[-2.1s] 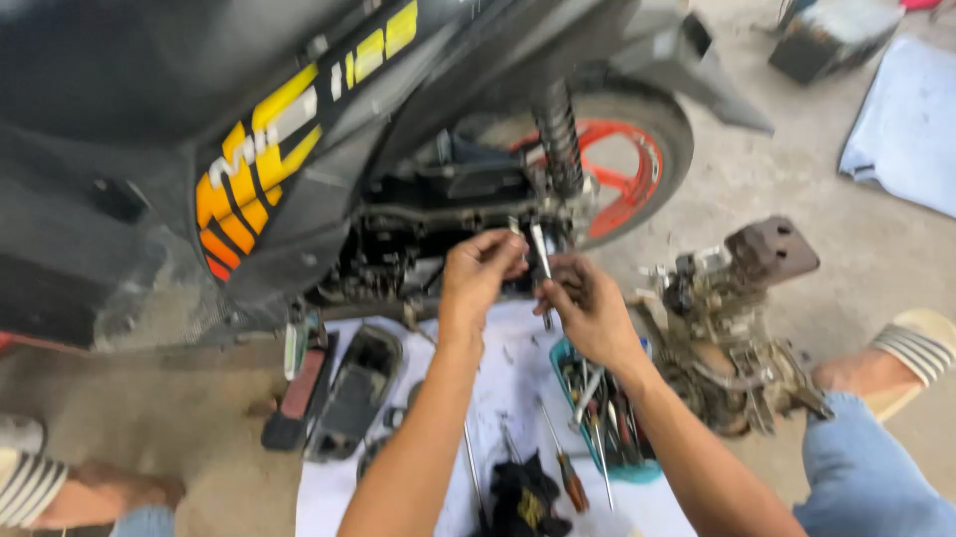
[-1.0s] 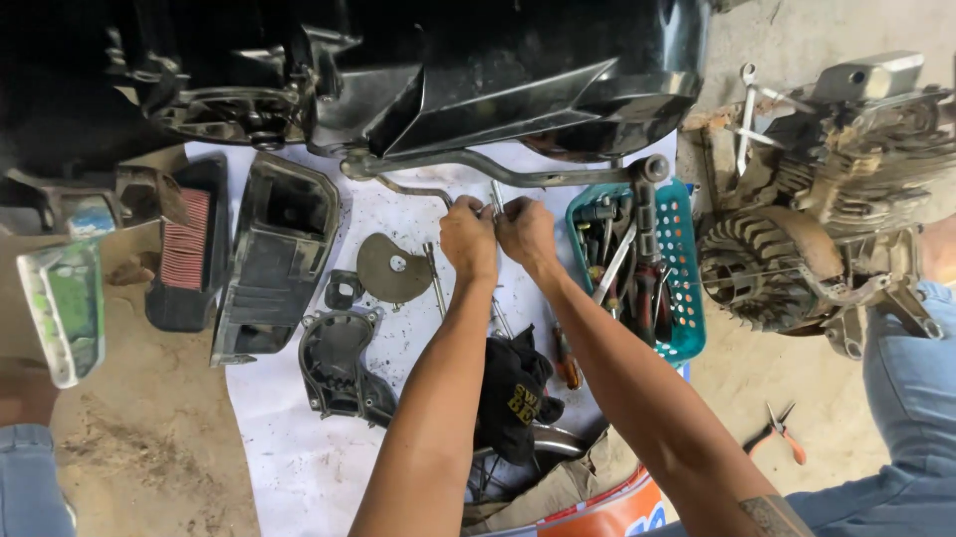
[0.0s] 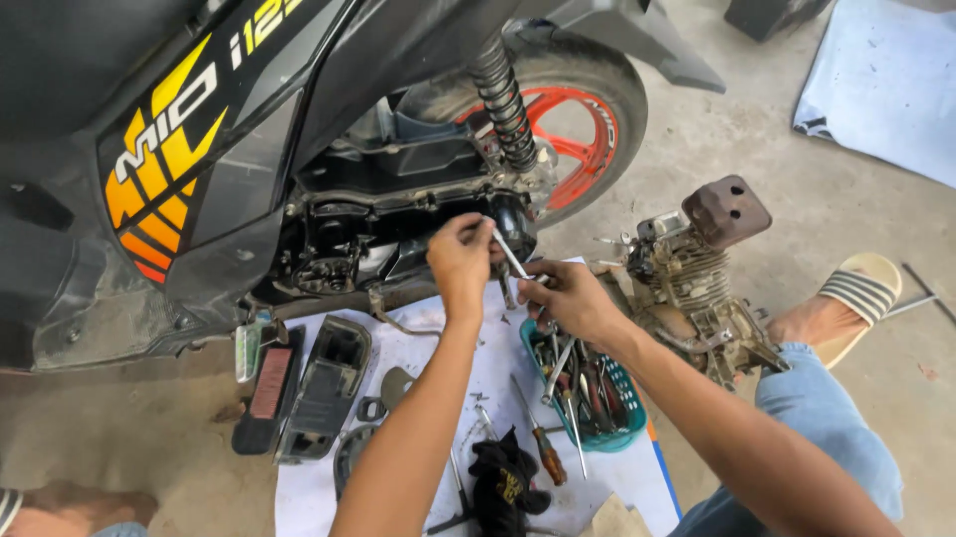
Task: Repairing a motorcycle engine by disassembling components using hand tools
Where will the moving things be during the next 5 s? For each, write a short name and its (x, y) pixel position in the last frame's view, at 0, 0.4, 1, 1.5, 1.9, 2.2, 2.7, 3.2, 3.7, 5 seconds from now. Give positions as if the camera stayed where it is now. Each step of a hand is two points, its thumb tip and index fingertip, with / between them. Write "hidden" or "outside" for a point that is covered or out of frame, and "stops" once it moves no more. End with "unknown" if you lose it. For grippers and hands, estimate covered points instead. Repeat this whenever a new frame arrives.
chrome socket wrench: (511, 257) (540, 249) (535, 244) (539, 261) (536, 263) (535, 265) (535, 266) (534, 271) (537, 270) (541, 275)
left hand: (495, 226)/(488, 220) (511, 220)/(522, 213) (517, 216)/(524, 203) (529, 254)/(530, 255) (528, 255)/(525, 259) (525, 257)/(521, 260) (527, 261)/(529, 260) (525, 271)/(520, 269) (533, 261)/(531, 262) (527, 259)/(532, 261)
right hand: (521, 282)/(520, 275) (548, 270)/(546, 270) (542, 271)/(538, 271) (558, 255)/(528, 267) (538, 253)/(547, 273) (540, 262)/(548, 280) (542, 251)/(515, 269) (528, 286)/(539, 286) (541, 275)/(529, 279) (558, 266)/(541, 271)

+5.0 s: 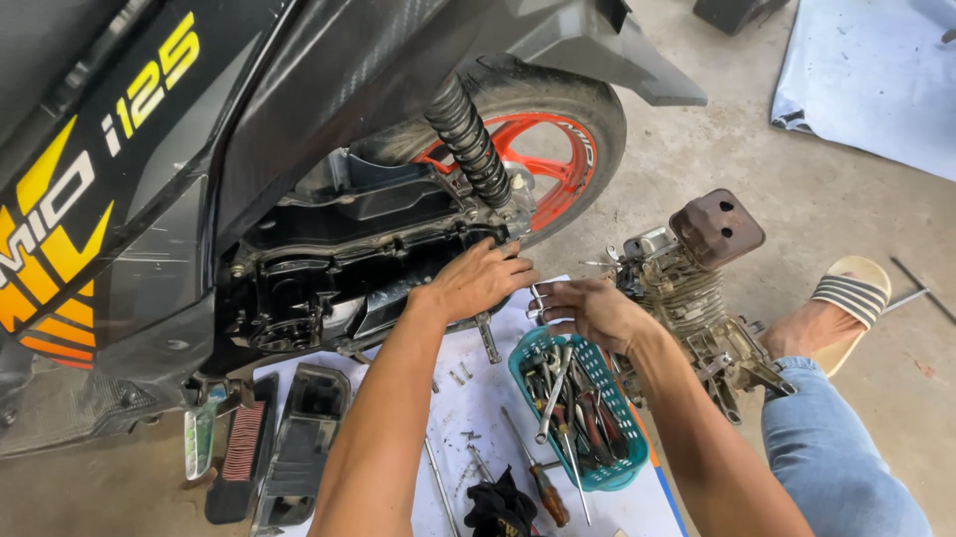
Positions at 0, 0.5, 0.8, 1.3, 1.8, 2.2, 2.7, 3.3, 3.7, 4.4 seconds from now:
left hand: (520, 280)/(526, 281) (524, 286)/(526, 285) (525, 279)/(517, 279) (527, 293)/(521, 290) (529, 279)/(525, 282) (529, 282)/(522, 288) (527, 285)/(525, 289) (533, 288)/(520, 288) (532, 285)/(531, 286) (537, 291)/(533, 283)
right hand: (555, 285)/(536, 290) (532, 304)/(539, 305) (540, 276)/(518, 307) (530, 315)/(537, 307) (536, 302)/(532, 301) (528, 302)/(540, 305) (526, 304)/(530, 303) (528, 306)/(526, 317) (553, 268)/(529, 301) (529, 289)/(528, 306)

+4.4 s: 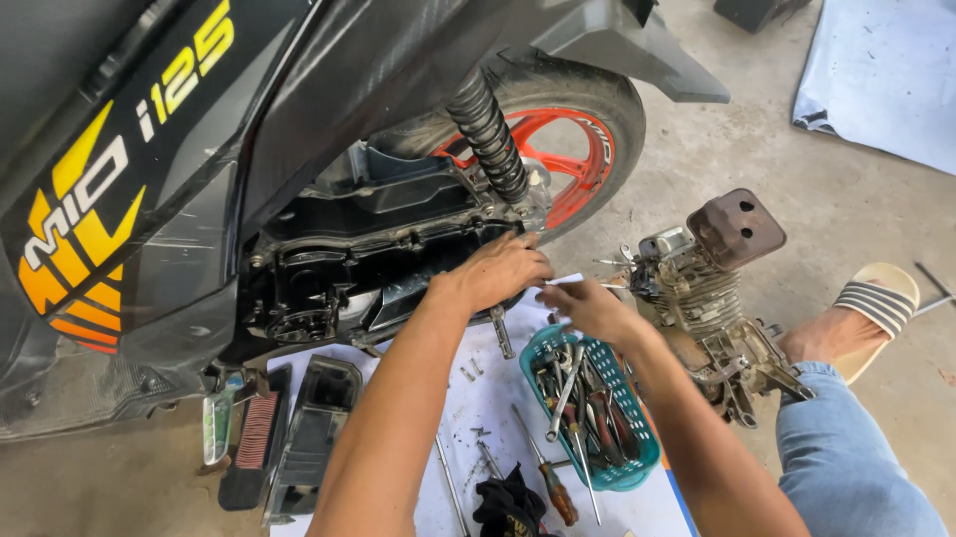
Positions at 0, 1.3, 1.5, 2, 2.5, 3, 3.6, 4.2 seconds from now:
chrome socket wrench: (544, 288) (535, 293) (535, 299) (537, 303) (528, 265) (529, 281) stops
left hand: (549, 287)/(545, 278) (537, 276)/(524, 290) (528, 279)/(520, 289) (534, 278)/(518, 291) (533, 294)/(527, 304) (527, 278)/(531, 288) (529, 281)/(525, 295) (520, 290)/(515, 304)
right hand: (542, 284)/(540, 301) (530, 306)/(538, 300) (535, 308)/(530, 315) (538, 294)/(528, 297) (552, 314)/(559, 316) (548, 297)/(538, 304) (535, 294)/(517, 308) (523, 309)/(524, 307)

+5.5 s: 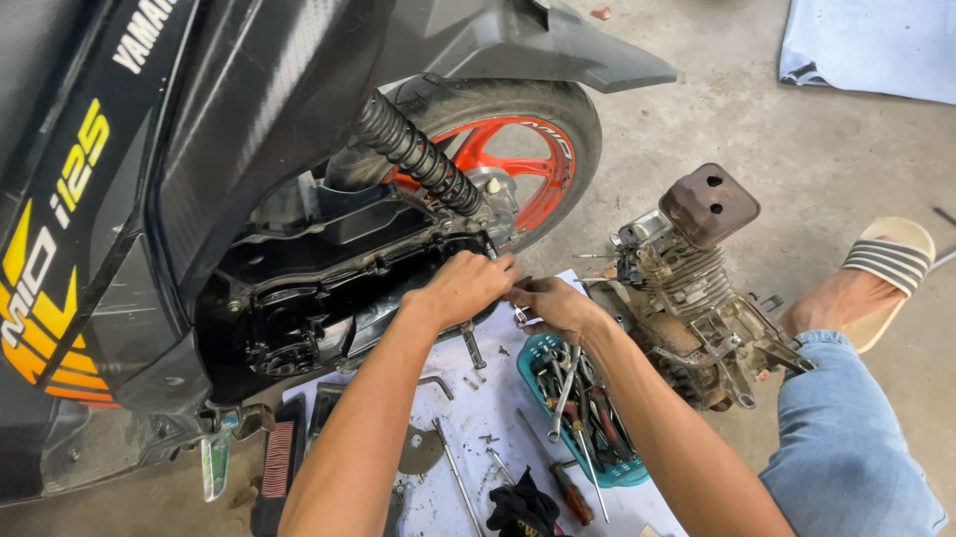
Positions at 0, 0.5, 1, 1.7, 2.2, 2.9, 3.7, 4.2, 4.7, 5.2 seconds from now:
chrome socket wrench: (511, 292) (503, 283) (494, 272) (495, 263) (498, 275) (496, 275) (446, 380) (474, 366) (476, 374) (394, 388)
small steel bolt: hidden hidden hidden hidden hidden hidden hidden hidden (455, 377) (389, 400)
left hand: (497, 276)/(500, 283) (490, 278)/(493, 288) (466, 252)/(471, 223) (468, 248)/(481, 235) (484, 261)/(494, 252) (477, 261)/(488, 252) (406, 369)/(399, 359) (451, 372)/(451, 366) (462, 380)/(459, 375) (403, 403)/(396, 385)
right hand: (503, 292)/(508, 297) (503, 295)/(502, 299) (491, 297)/(506, 298) (504, 267)/(494, 285) (503, 276)/(502, 285) (506, 279)/(504, 290) (451, 383)/(457, 385) (473, 368)/(482, 377) (481, 382)/(481, 390) (405, 415)/(404, 407)

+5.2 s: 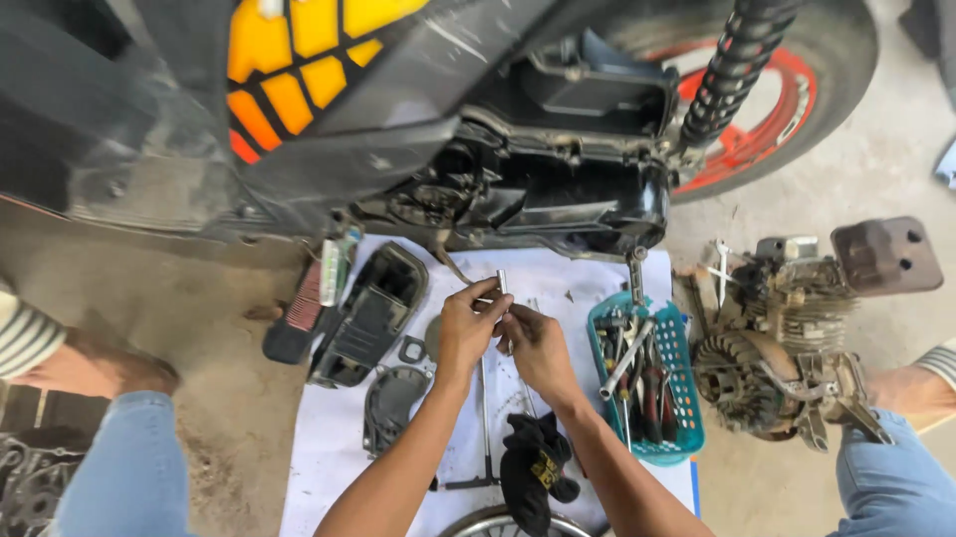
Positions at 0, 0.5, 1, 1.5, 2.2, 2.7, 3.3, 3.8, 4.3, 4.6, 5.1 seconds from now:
chrome socket wrench: (502, 289) (523, 224) (559, 193) (561, 190) (382, 228) (381, 229) (388, 227) (392, 234) (380, 238) (376, 242) (374, 246)
small steel bolt: (494, 298) (502, 186) hidden hidden hidden hidden hidden hidden hidden hidden hidden
left hand: (511, 307)/(505, 287) (509, 196)/(479, 178) (506, 185)/(476, 174) (498, 185)/(476, 174) (390, 247)/(377, 221) (388, 239)/(374, 240) (408, 240)/(379, 231) (404, 255)/(386, 248) (392, 256)/(377, 252) (392, 262)/(378, 272) (399, 263)/(374, 266)
right hand: (506, 320)/(499, 312) (535, 255)/(535, 249) (567, 226)/(577, 229) (561, 225)/(575, 231) (391, 255)/(379, 263) (375, 220)/(370, 234) (383, 211)/(379, 223) (384, 204)/(389, 223) (375, 213)/(373, 217) (374, 217)/(372, 216) (364, 215)/(370, 230)

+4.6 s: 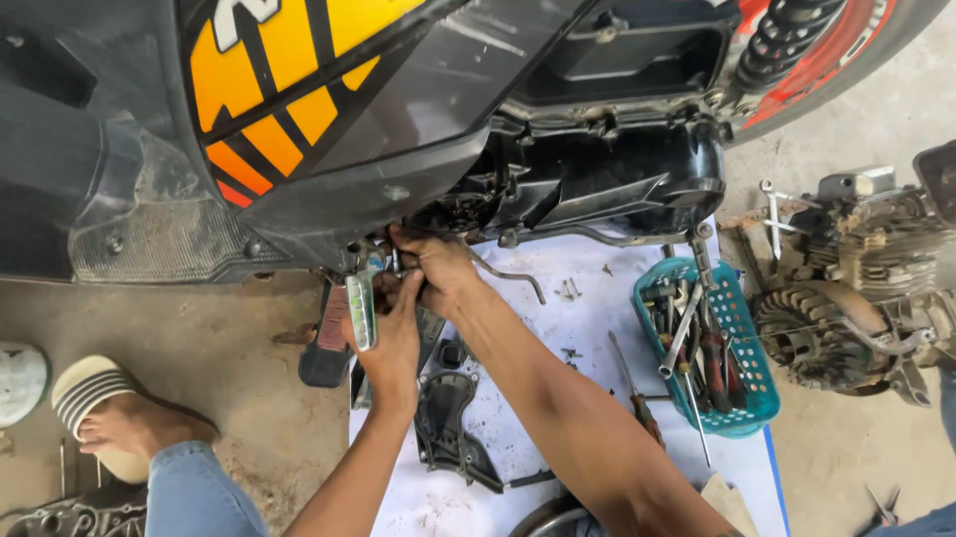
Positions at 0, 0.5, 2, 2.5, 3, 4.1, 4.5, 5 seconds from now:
left hand: (416, 278)/(402, 291) (423, 279)/(396, 286) (423, 288)/(390, 273) (412, 277)/(404, 281) (392, 288)/(392, 284) (409, 283)/(401, 294) (401, 289)/(414, 305) (392, 301)/(389, 303)
right hand: (388, 231)/(385, 229) (376, 230)/(384, 244) (413, 268)/(385, 245) (394, 234)/(382, 249) (387, 208)/(382, 235) (383, 247)/(392, 257) (392, 247)/(400, 259) (393, 252)/(381, 254)

